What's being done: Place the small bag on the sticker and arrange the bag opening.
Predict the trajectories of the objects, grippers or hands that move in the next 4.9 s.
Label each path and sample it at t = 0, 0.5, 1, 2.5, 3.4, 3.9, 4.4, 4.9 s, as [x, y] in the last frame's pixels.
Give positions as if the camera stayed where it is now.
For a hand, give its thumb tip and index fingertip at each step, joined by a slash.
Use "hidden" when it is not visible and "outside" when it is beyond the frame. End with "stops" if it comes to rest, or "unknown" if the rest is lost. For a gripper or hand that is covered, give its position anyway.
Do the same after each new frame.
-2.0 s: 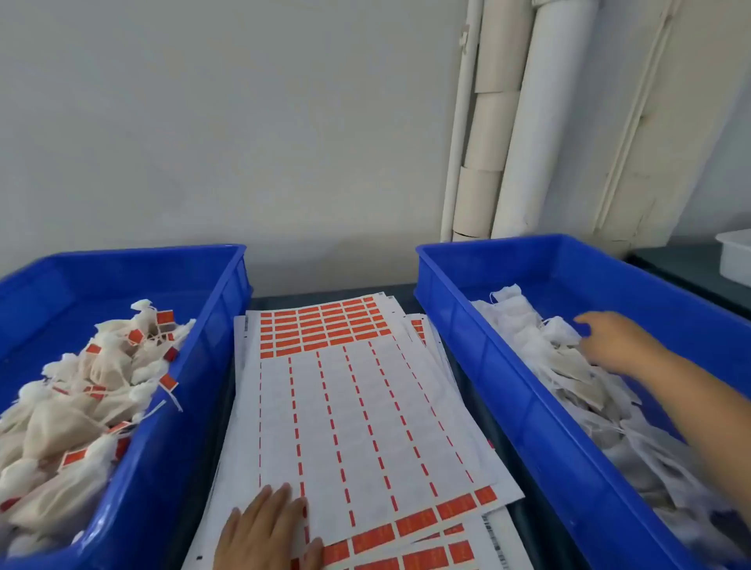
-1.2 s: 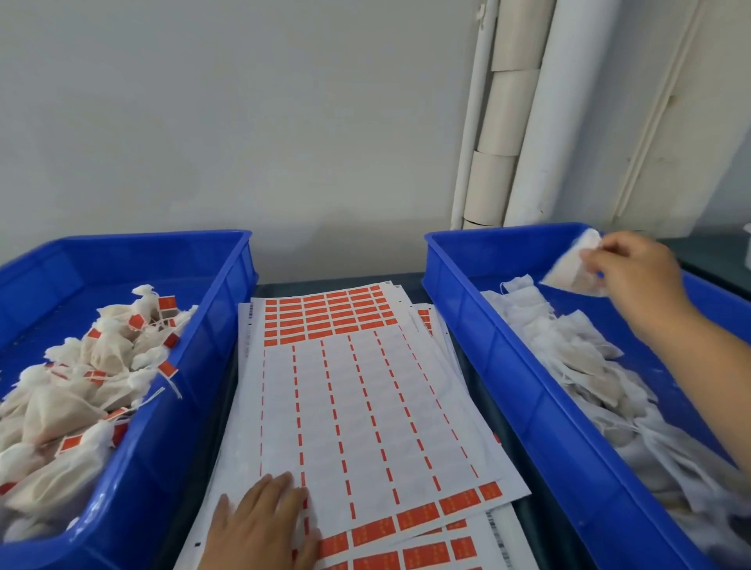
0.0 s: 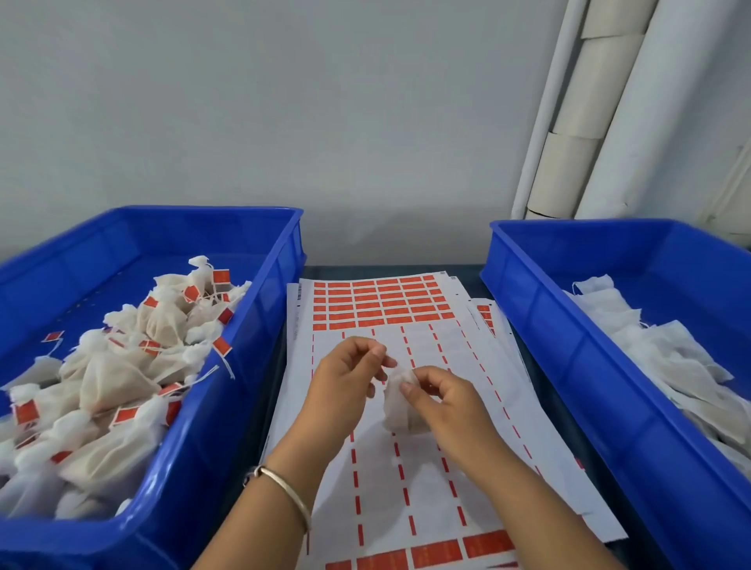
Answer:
small white drawstring bag: [401, 402] [421, 405] [430, 403] [437, 403] [424, 415] [425, 408] [422, 406] [432, 417]
left hand: [378, 343]/[390, 352] [368, 345]/[367, 338] [413, 397]/[421, 384] [420, 399]/[430, 405] [400, 376]/[408, 387] [399, 383]/[408, 392] [403, 379]/[397, 365] [426, 395]/[433, 384]
right hand: [396, 377]/[398, 377] [410, 381]/[404, 378] [423, 386]/[412, 378] [418, 394]/[408, 407] [394, 417]/[403, 407] [405, 398]/[406, 388] [413, 383]/[404, 385] [424, 386]/[405, 383]

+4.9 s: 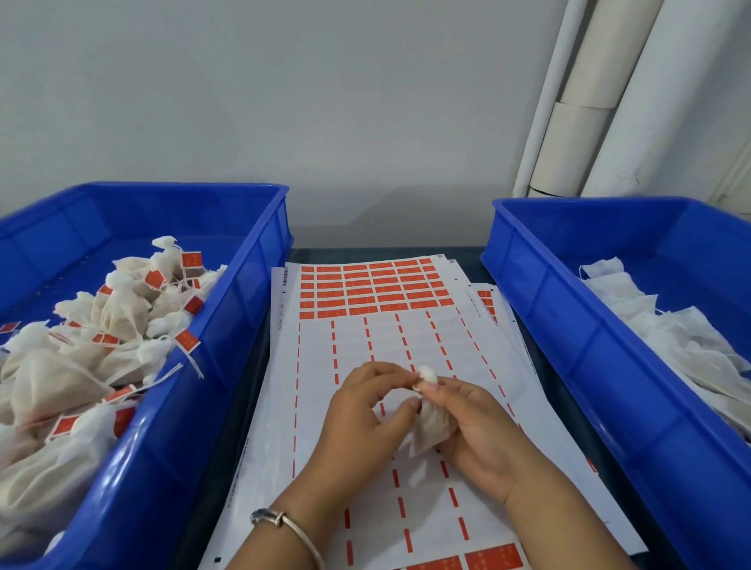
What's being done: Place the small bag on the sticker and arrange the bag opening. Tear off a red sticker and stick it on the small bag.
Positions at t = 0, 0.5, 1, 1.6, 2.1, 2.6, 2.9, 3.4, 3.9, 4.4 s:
small white drawstring bag: [429, 417] [429, 419] [430, 419] [435, 445] [423, 420] [494, 354] [487, 340] [486, 356] stops
white sheet of red stickers: [401, 402] [401, 402] [401, 402] [401, 402] [401, 402] [395, 399] [378, 427] [378, 415] stops
left hand: [423, 393]/[431, 381] [397, 393]/[396, 396] [412, 390]/[419, 386] [358, 355]/[360, 348] [411, 325]/[415, 331] [452, 376]/[424, 331] [441, 406]/[420, 359] [465, 342]/[444, 311] [460, 341]/[456, 323] [463, 339]/[458, 319]
right hand: [422, 383]/[399, 379] [417, 388]/[398, 390] [414, 384]/[402, 385] [404, 418]/[384, 392] [423, 371]/[402, 373] [490, 300]/[482, 303] [478, 298]/[470, 302] [481, 316]/[478, 322] stops

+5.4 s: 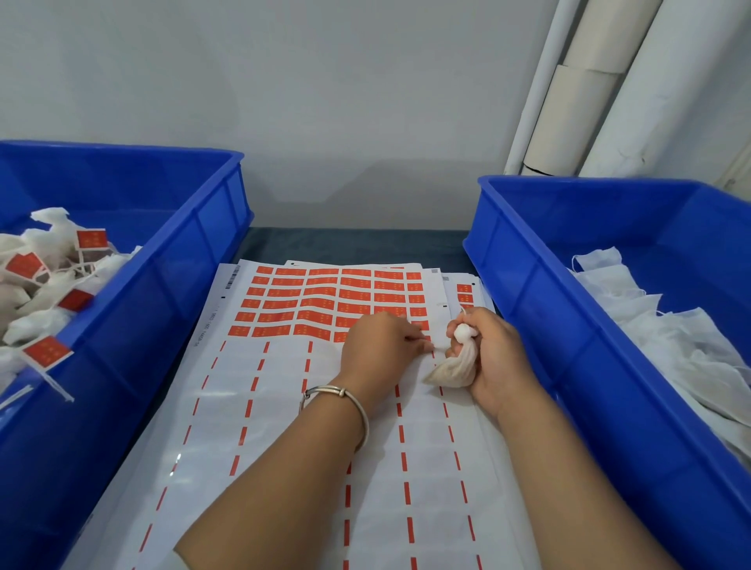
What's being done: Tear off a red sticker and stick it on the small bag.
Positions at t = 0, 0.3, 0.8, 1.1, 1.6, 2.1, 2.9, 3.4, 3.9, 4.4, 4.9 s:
small white drawstring bag: [456, 364] [475, 387] [468, 382] [469, 384] [472, 386] [493, 362] [391, 373] [402, 378] [404, 375] [397, 382] [393, 376]
red sticker label: [422, 337] [420, 329] [417, 317] [417, 319] [415, 320] [360, 304] hidden hidden hidden hidden hidden
left hand: [431, 335]/[419, 322] [425, 327]/[422, 323] [424, 325]/[423, 313] [425, 323]/[423, 309] [421, 312]/[416, 306] [351, 289]/[352, 290] [394, 300]/[411, 301] [402, 307]/[417, 308] [418, 316]/[428, 312] [436, 321]/[429, 314] [414, 294]/[431, 315]
right hand: [459, 319]/[453, 327] [451, 328]/[453, 334] [431, 319]/[446, 294] [428, 316]/[446, 287] [430, 317]/[447, 292] [468, 298]/[473, 289] [409, 288]/[404, 252] [420, 282]/[421, 250] [428, 272]/[431, 244] [424, 274]/[425, 243] [421, 277]/[423, 246]

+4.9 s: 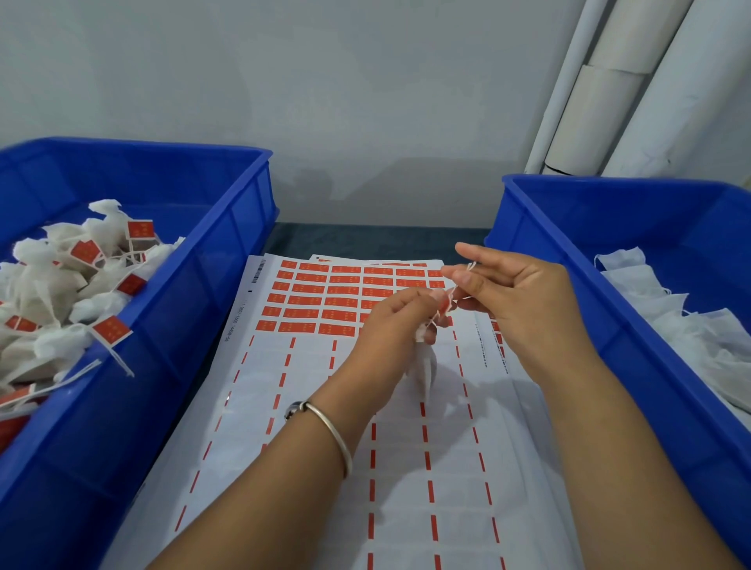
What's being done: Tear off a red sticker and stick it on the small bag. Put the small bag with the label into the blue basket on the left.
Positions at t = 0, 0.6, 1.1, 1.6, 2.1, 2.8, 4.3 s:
small white drawstring bag: [424, 364] [428, 357] [436, 344] [149, 188] hidden hidden hidden
red sticker label: [448, 302] [440, 293] [453, 286] [95, 73] hidden hidden hidden
left hand: [443, 287]/[461, 307] [438, 282]/[447, 290] [450, 296]/[452, 301] [90, 83]/[104, 102] outside/[9, 250] [163, 239]/[196, 206] [427, 400]/[430, 370]
right hand: [454, 270]/[457, 240] [439, 291]/[455, 239] [446, 279]/[459, 229] [394, 288]/[398, 257] [355, 344]/[350, 318] [679, 277]/[657, 255] outside

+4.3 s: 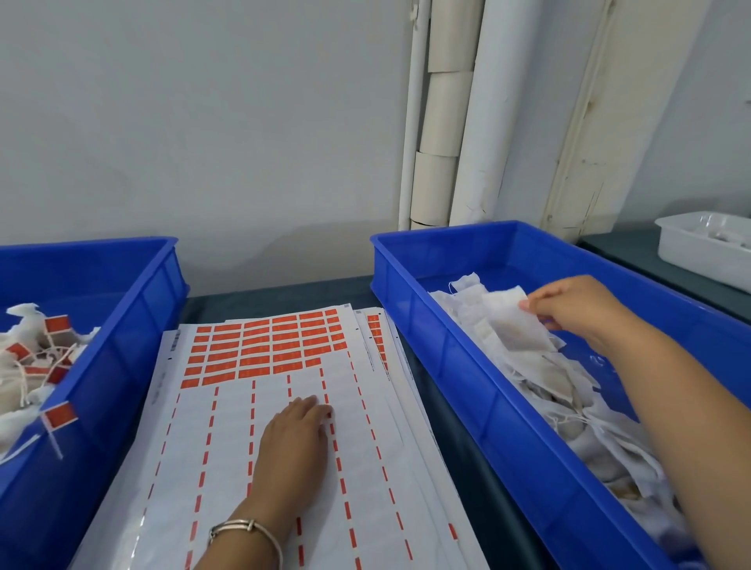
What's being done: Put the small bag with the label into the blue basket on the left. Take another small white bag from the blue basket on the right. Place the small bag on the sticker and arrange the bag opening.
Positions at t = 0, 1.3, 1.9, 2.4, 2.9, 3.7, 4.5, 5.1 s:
small white drawstring bag: [509, 315] [300, 423] [312, 429] [339, 397] [319, 405] [308, 414] [311, 405] [313, 404]
left hand: [328, 415]/[330, 392] [284, 379]/[283, 369] [246, 373]/[242, 368] [265, 393]/[264, 384] [309, 412]/[321, 408] [284, 394]/[297, 397] [283, 386]/[294, 389] [306, 402]/[295, 369]
right hand: [515, 296]/[518, 302] [281, 387]/[277, 386] [284, 431]/[292, 428] [321, 384]/[310, 379] [296, 409]/[289, 418] [283, 425]/[295, 390] [292, 402]/[291, 396] [300, 396]/[295, 406]

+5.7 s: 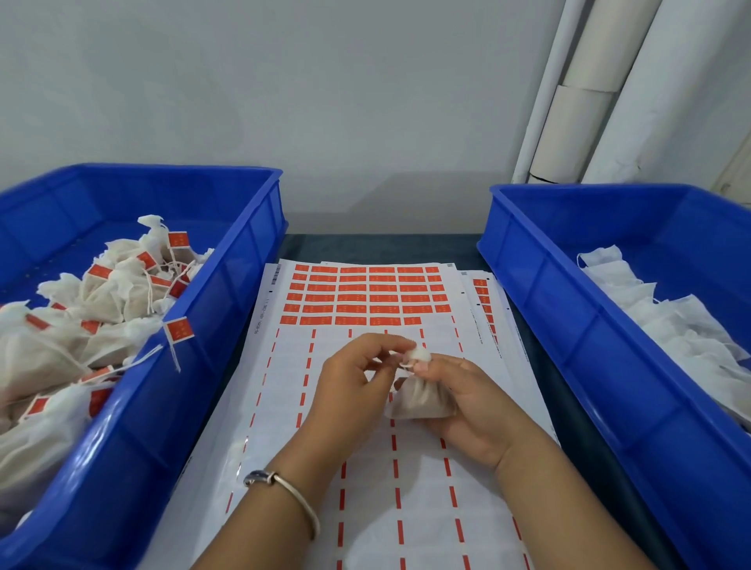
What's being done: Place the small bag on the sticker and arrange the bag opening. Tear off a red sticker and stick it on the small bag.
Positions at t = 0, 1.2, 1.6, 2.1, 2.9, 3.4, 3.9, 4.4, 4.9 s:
small white drawstring bag: [420, 391] [432, 410] [430, 415] [461, 370] [450, 353] stops
left hand: [397, 356]/[416, 345] [366, 335]/[367, 329] [379, 332]/[374, 323] [408, 280]/[405, 276] [429, 326]/[407, 302] [421, 313]/[413, 314] [417, 312]/[409, 310] [424, 313]/[415, 312] [415, 304]/[410, 310]
right hand: [407, 362]/[394, 357] [403, 395]/[390, 361] [399, 395]/[382, 368] [425, 299]/[418, 303] [444, 291]/[431, 295] stops

